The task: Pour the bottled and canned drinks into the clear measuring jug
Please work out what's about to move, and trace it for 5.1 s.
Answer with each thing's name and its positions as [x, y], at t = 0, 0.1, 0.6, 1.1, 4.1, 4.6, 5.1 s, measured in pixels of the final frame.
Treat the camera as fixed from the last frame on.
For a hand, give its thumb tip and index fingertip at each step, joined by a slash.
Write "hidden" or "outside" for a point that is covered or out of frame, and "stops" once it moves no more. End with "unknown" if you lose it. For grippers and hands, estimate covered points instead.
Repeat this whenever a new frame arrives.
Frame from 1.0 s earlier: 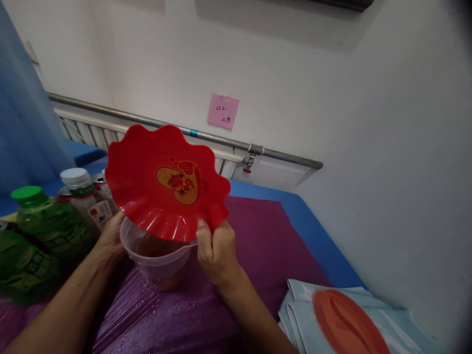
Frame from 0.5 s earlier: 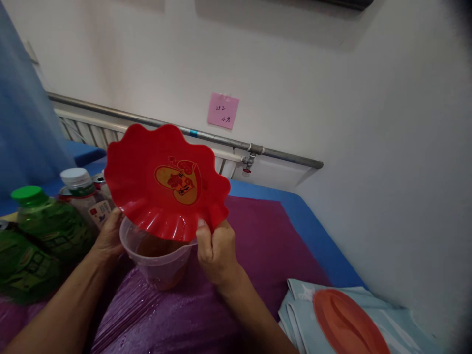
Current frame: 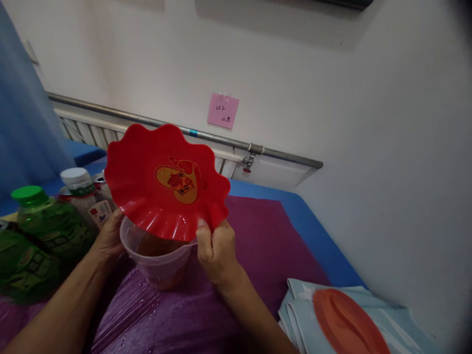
red scalloped plastic dish: [167, 182] [167, 182] [167, 182] [167, 182] [220, 249] stops
orange round jug lid: [348, 323] [348, 323] [348, 323] [348, 323] [369, 343] [327, 297] [224, 266]
right hand: [203, 220]/[197, 198] [203, 220]/[197, 198] [203, 220]/[196, 198] [203, 220]/[199, 194] [300, 299]/[304, 281] [331, 328]/[321, 324] [285, 292]/[272, 289]

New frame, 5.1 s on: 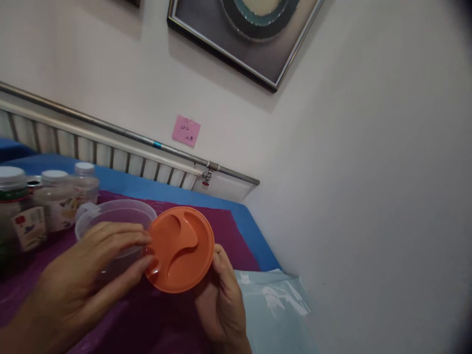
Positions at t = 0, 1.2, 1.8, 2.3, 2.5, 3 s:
orange round jug lid: [179, 249] [127, 202] [130, 217] [125, 218] stops
left hand: [142, 260]/[151, 237] [123, 199]/[117, 198] [130, 203]/[129, 209] [127, 209]/[125, 209] [127, 212]/[128, 211] [113, 213]/[119, 215]
right hand: [214, 249]/[208, 252] [205, 214]/[202, 209] [207, 215]/[205, 211] [199, 221]/[196, 218] [199, 222]/[196, 219] [188, 227]/[183, 222]

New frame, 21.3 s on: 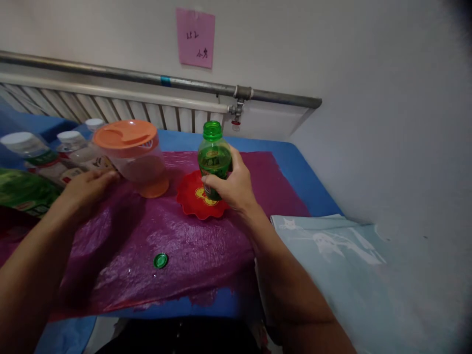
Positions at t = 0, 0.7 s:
green plastic drink bottle: [215, 163] [206, 170]
green bottle cap: [161, 261] [164, 196]
left hand: [130, 171]/[128, 180] [162, 193]/[164, 186]
right hand: [204, 175]/[217, 143] [199, 182]/[208, 150]

